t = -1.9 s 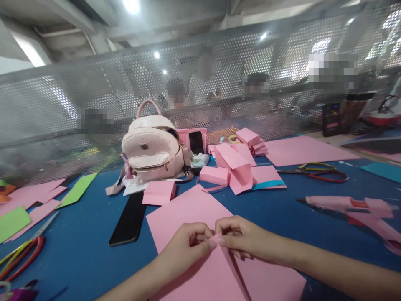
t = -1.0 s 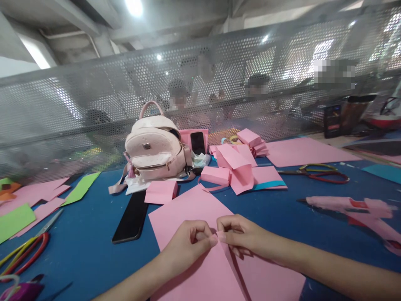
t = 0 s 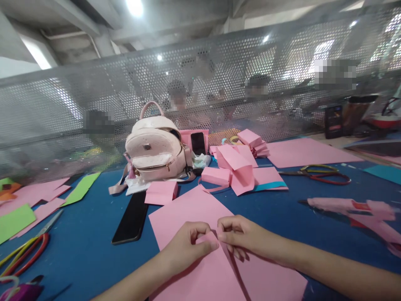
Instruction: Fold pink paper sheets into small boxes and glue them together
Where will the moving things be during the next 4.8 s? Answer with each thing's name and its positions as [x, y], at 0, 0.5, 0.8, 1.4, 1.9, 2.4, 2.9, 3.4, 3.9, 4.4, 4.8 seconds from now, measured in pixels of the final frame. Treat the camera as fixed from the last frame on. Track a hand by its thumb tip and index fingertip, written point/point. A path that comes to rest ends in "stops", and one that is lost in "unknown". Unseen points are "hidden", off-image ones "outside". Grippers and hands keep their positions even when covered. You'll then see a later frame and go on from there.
pink paper sheet: [207, 278] [207, 276] [207, 272] [209, 267] [209, 268] [208, 268] [208, 268] [209, 268] [208, 265] [213, 268] [225, 270]
left hand: [221, 242]/[210, 249] [218, 243]/[203, 249] [215, 240]/[202, 247] [213, 237]/[200, 247] [211, 236]/[198, 245] [210, 235]/[197, 244] [210, 231]/[196, 242] [210, 232]/[198, 242] [207, 227]/[195, 237] [201, 230]/[210, 221] [211, 260]/[227, 242]
right hand: [216, 240]/[225, 243] [220, 245]/[229, 246] [219, 243]/[228, 246] [219, 243]/[231, 245] [221, 244]/[231, 245] [222, 247]/[232, 245] [227, 254]/[234, 251] [235, 267]/[239, 256] [230, 259]/[235, 254] [227, 240]/[236, 240] [235, 236]/[235, 234]

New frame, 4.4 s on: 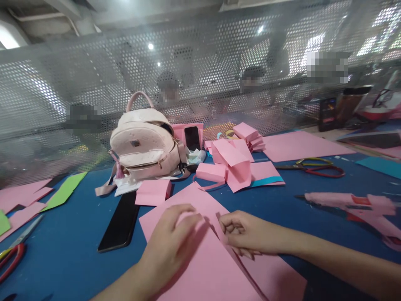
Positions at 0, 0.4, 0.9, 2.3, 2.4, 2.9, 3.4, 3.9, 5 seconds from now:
pink paper sheet: [210, 274] [222, 274] [224, 269] [224, 271] stops
left hand: [196, 233]/[206, 222] [207, 262]/[224, 243] [206, 260]/[223, 241] [199, 264]/[223, 244] [199, 264]/[224, 244] [197, 264]/[223, 241] [197, 265]/[223, 243] [196, 265]/[223, 243] [199, 264]/[227, 248]
right hand: [224, 242]/[234, 241] [232, 235]/[233, 234] [228, 237]/[236, 235] [229, 238]/[233, 236] [228, 236]/[234, 234] [229, 236]/[236, 234] [228, 236]/[235, 234] [229, 237]/[232, 237] [234, 244]/[231, 241]

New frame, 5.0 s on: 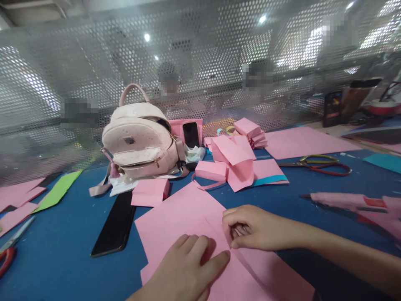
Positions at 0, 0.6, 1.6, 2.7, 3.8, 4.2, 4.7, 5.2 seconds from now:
pink paper sheet: [226, 280] [226, 280] [227, 283] [223, 295] [283, 296] outside stops
left hand: [198, 269]/[228, 253] [199, 270]/[228, 252] [216, 275]/[232, 258] [225, 271]/[224, 238] [218, 262]/[220, 253] [223, 253]/[216, 267] [217, 249]/[212, 253] [221, 251]/[212, 256]
right hand: [235, 248]/[232, 245] [233, 256]/[233, 248] [249, 248]/[235, 255] [220, 260]/[236, 260] [241, 248]/[244, 255] [226, 253]/[241, 263] [230, 254]/[233, 267] [230, 256]/[238, 266]

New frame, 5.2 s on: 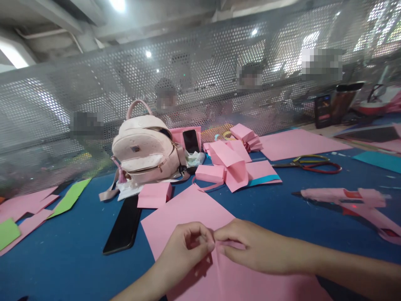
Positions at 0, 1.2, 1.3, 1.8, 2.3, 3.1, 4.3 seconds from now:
pink paper sheet: [262, 283] [257, 278] [256, 278] [257, 277] [258, 280] [259, 281] [255, 275]
right hand: [226, 247]/[233, 255] [212, 244]/[231, 250] [212, 245]/[230, 252] [217, 240]/[232, 248] [221, 248]/[225, 260] [220, 247]/[230, 255] [219, 249]/[231, 256]

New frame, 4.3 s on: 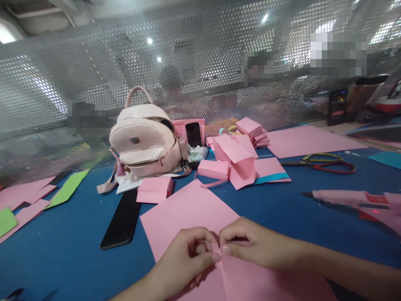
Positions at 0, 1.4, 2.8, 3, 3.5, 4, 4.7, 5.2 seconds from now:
left hand: [224, 252]/[217, 253] [227, 260]/[217, 265] [226, 264]/[215, 267] [223, 267]/[210, 268] [222, 274]/[212, 273] [223, 273]/[212, 276] [223, 285]/[209, 284] [218, 290]/[212, 290]
right hand: [224, 251]/[237, 260] [225, 248]/[239, 257] [222, 238]/[239, 251] [222, 238]/[239, 249] [222, 238]/[239, 249] [221, 236]/[239, 248] [221, 231]/[236, 244] [222, 231]/[233, 244]

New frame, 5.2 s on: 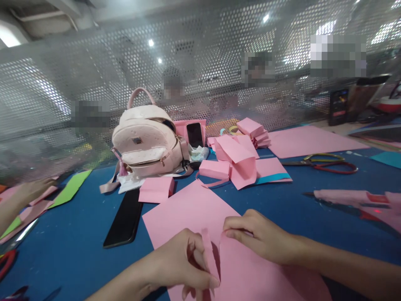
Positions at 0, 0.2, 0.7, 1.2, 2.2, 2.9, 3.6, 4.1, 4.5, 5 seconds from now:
pink paper sheet: [263, 278] [262, 278] [264, 280] [262, 279] [261, 278] [251, 264] [252, 291] stops
narrow pink paper strip: [212, 268] [214, 267] [213, 267] [211, 268] [205, 267] [191, 250] [238, 243] [312, 261] [278, 247] [244, 220]
small pink paper box: [156, 190] [156, 190] [156, 190] [156, 190] [156, 190] [156, 190] [156, 190] [163, 187] [162, 179] [168, 186]
left hand: [220, 288]/[214, 288] [223, 297]/[216, 293] [221, 299]/[212, 294] outside/[212, 297] outside [209, 245]/[202, 243] [170, 210]/[176, 195] [148, 195]/[157, 180] [157, 180]/[155, 172] [159, 177]/[158, 169]
right hand: [223, 230]/[235, 243] [223, 230]/[236, 244] [223, 230]/[238, 242] [222, 229]/[233, 243] [223, 229]/[235, 243] [230, 201]/[223, 192] [255, 247]/[238, 241] [333, 260]/[302, 253] [316, 259]/[297, 256] [288, 232]/[261, 225]

